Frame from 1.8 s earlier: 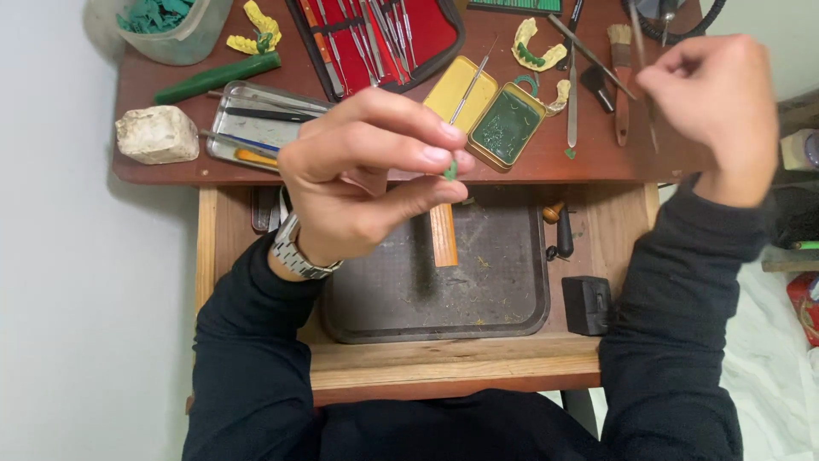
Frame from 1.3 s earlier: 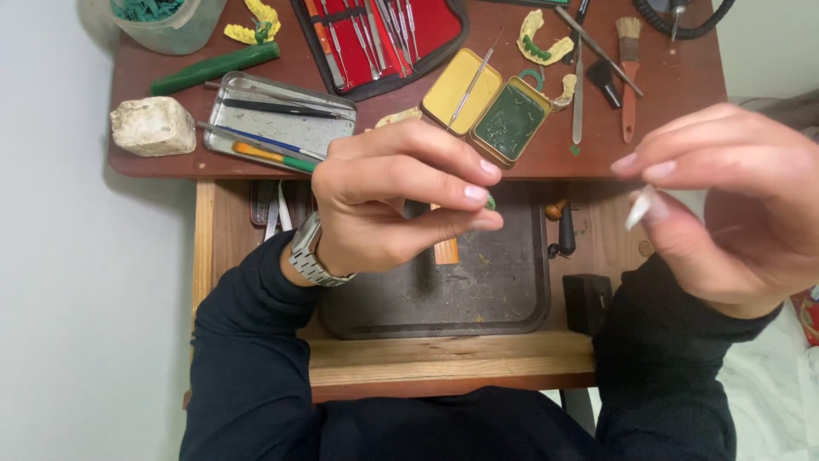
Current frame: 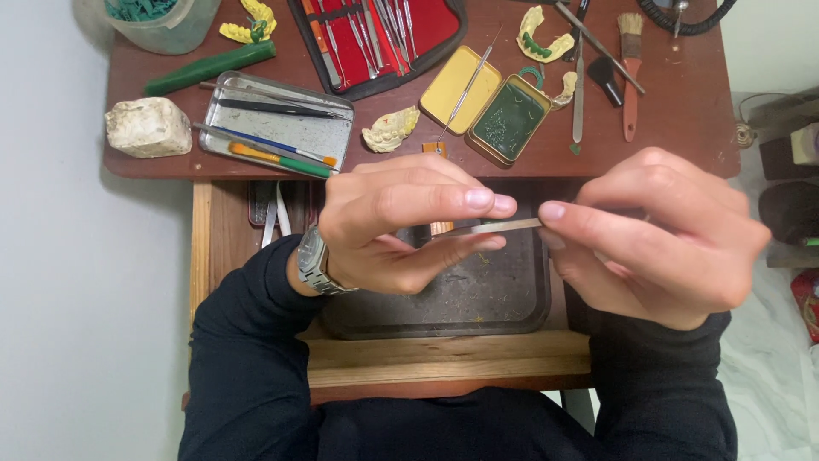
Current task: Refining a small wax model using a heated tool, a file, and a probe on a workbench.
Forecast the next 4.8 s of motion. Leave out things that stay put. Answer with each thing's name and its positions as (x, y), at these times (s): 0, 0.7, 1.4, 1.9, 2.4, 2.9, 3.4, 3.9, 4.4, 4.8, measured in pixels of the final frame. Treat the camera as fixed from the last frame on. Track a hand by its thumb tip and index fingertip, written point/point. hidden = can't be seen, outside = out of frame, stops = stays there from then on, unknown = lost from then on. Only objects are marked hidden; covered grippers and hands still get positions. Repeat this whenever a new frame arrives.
small green wax model: (493, 220) (484, 225) (487, 230) (489, 234) (486, 233) (483, 232) (480, 232) hidden hidden hidden
pointed flat metal file: (509, 225) (515, 227) (490, 228) (551, 216) (505, 226) (508, 229) (517, 219) (525, 233) (519, 243) (496, 236)
left hand: (501, 235)/(479, 196) (498, 237)/(471, 204) (499, 242)/(467, 197) (492, 242)/(456, 189) (493, 244)/(452, 193) (493, 246)/(447, 194) (487, 250)/(442, 196) (488, 256)/(448, 201) (491, 264)/(451, 205) (487, 264)/(449, 203)
right hand: (549, 221)/(556, 207) (545, 221)/(555, 201) (529, 220)/(539, 208) (583, 212)/(598, 191) (545, 229)/(560, 208) (538, 236)/(554, 211) (547, 220)/(562, 200) (560, 232)/(572, 211) (555, 235)/(565, 214) (540, 233)/(550, 212)

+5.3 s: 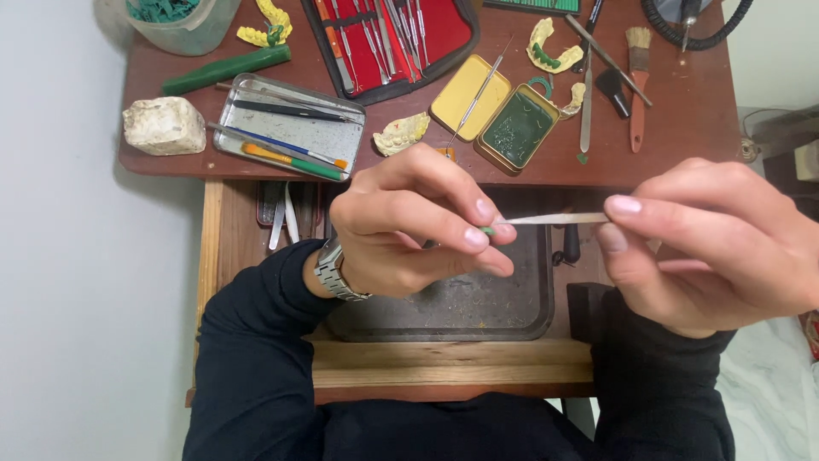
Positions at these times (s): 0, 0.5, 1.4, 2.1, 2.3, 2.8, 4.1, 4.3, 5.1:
pointed flat metal file: (569, 219) (543, 219) (517, 225) (557, 224) (518, 221) (512, 213) (559, 218) (587, 222) (521, 237)
left hand: (502, 268)/(474, 247) (489, 259)/(448, 224) (493, 260)/(442, 195) (495, 257)/(440, 199) (491, 257)/(439, 197) (494, 257)/(440, 197) (488, 259)/(462, 226) (489, 260)/(454, 216) (496, 271)/(466, 229)
right hand: (598, 215)/(620, 200) (578, 214)/(593, 200) (554, 224)/(570, 206) (594, 216)/(610, 202) (554, 225)/(573, 207) (551, 221)/(570, 200) (598, 216)/(615, 200) (620, 223)/(645, 204) (560, 234)/(577, 217)

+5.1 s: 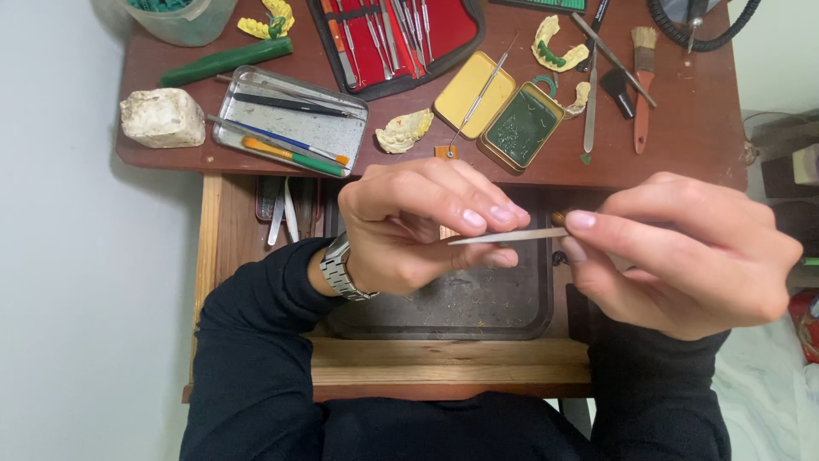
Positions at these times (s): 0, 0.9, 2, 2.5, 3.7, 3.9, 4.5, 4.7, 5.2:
small green wax model: hidden (501, 224) (499, 232) (503, 242) (504, 242) (508, 231) (502, 238) stops
pointed flat metal file: (526, 234) (525, 229) (564, 233) (541, 250) (518, 231) (517, 235) (512, 227) (508, 227) (572, 216)
left hand: (502, 269)/(474, 225) (498, 257)/(456, 203) (495, 267)/(475, 225) (497, 276)/(471, 245) stops
right hand: (565, 232)/(583, 215) (557, 231)/(576, 210) (605, 231)/(623, 214) (587, 249)/(599, 233) (555, 246)/(578, 220) (561, 248)/(581, 224) (551, 249)/(573, 222) (552, 249)/(572, 221) (609, 222)/(631, 205)

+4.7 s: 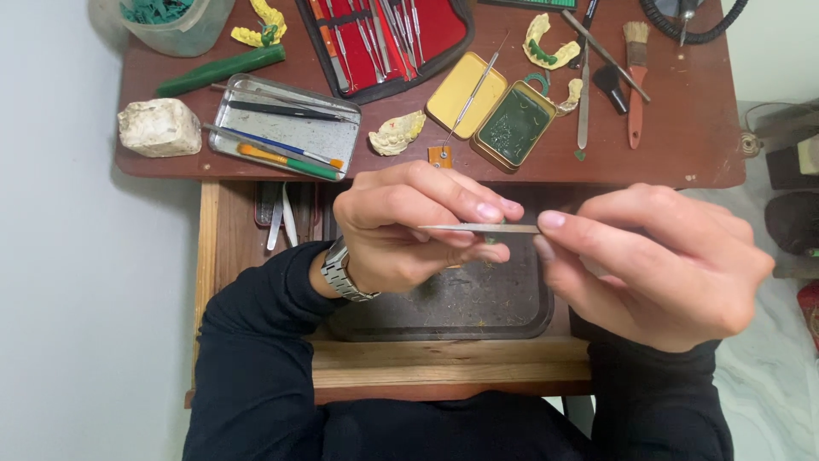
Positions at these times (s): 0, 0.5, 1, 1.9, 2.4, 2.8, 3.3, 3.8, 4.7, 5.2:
small green wax model: (490, 238) (491, 238) (490, 242) (503, 240) (508, 246) (503, 243) (505, 246) (504, 220) (492, 223) (481, 221)
pointed flat metal file: (499, 228) (564, 216) (564, 248) (534, 242) (508, 240) (521, 249) (521, 235) (585, 210) (536, 224) (539, 226)
left hand: (496, 265)/(462, 241) (489, 266)/(458, 244) (491, 266)/(459, 244) (506, 272)/(458, 235) (511, 259)/(467, 237) (513, 258)/(474, 206) (511, 258)/(470, 192) (491, 240)/(489, 216) (500, 243)/(462, 194) (484, 243)/(460, 219)
right hand: (544, 249)/(561, 220) (601, 221)/(620, 203) (606, 248)/(621, 228) (573, 246)/(583, 224) (552, 244)/(563, 222) (556, 244)/(564, 225) (558, 236)/(569, 216) (621, 216)/(648, 193) (573, 220)/(588, 204) (575, 219)/(593, 207)

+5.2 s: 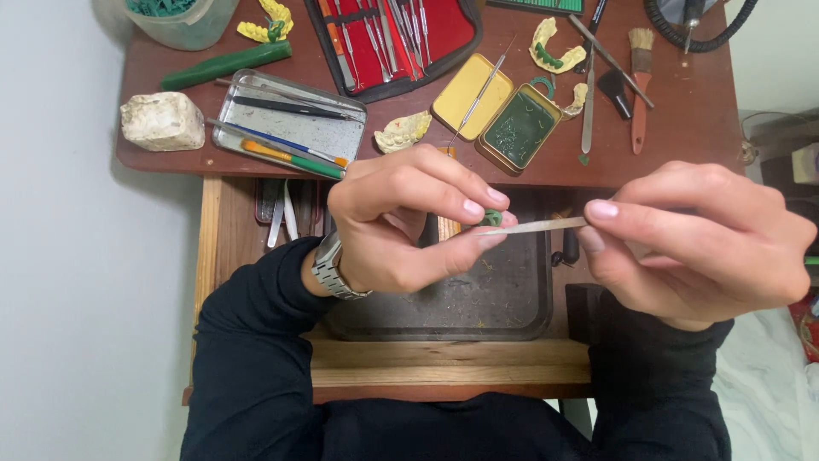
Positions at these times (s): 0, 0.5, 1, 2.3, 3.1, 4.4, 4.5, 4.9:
small green wax model: (491, 219) (498, 217) (500, 240) (501, 242) (503, 219) (503, 248) (501, 249) (499, 241)
pointed flat metal file: (546, 225) (537, 221) (517, 234) (572, 212) (571, 207) (584, 212) (584, 212) (580, 227)
left hand: (493, 241)/(471, 216) (504, 243)/(480, 215) (510, 252)/(463, 210) (513, 260)/(474, 212) (489, 237)/(479, 211) (482, 269)/(487, 240) (483, 269)/(486, 242) (485, 264)/(480, 238)
right hand: (582, 220)/(601, 207) (573, 219)/(592, 203) (556, 232)/(567, 212) (600, 207)/(626, 187) (606, 205)/(631, 185) (611, 209)/(640, 192) (611, 209)/(640, 192) (614, 219)/(638, 205)

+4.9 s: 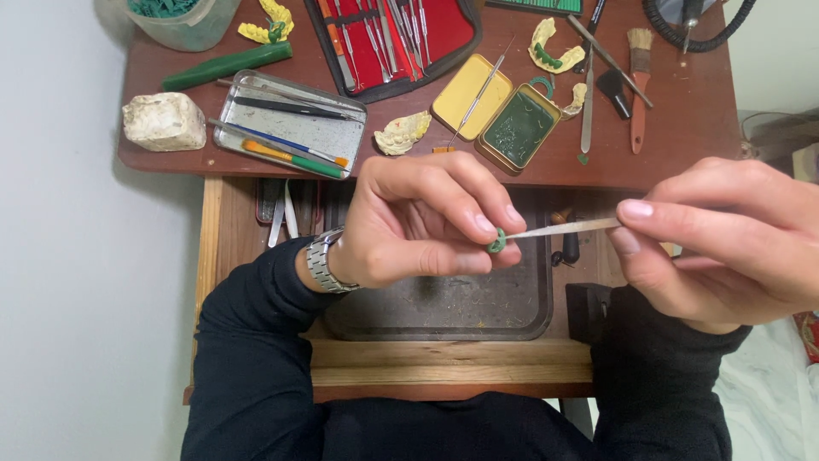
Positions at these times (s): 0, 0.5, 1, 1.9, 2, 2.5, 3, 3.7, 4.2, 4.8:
small green wax model: (496, 241) (492, 229) (500, 241) (503, 254) (504, 252) (509, 242) (510, 249) (497, 215) (486, 216) (482, 238)
pointed flat metal file: (578, 227) (566, 230) (556, 236) (539, 255) (530, 252) (566, 230) (586, 214) (646, 14) (629, 51) (628, 32)
left hand: (483, 264)/(477, 237) (489, 262)/(475, 216) (490, 264)/(484, 230) (491, 268)/(494, 242) (491, 268)/(493, 243) (494, 264)/(496, 231) (502, 272)/(490, 241) (493, 240)/(476, 220) (488, 239)/(468, 213) (488, 266)/(464, 233)
right hand: (612, 218)/(635, 205) (603, 224)/(619, 208) (590, 224)/(604, 209) (572, 243)/(589, 224) (571, 242)/(585, 225) (601, 224)/(621, 206) (616, 210)/(643, 192) (662, 37)/(664, 26) (638, 68)/(639, 60) (594, 96)/(604, 89)

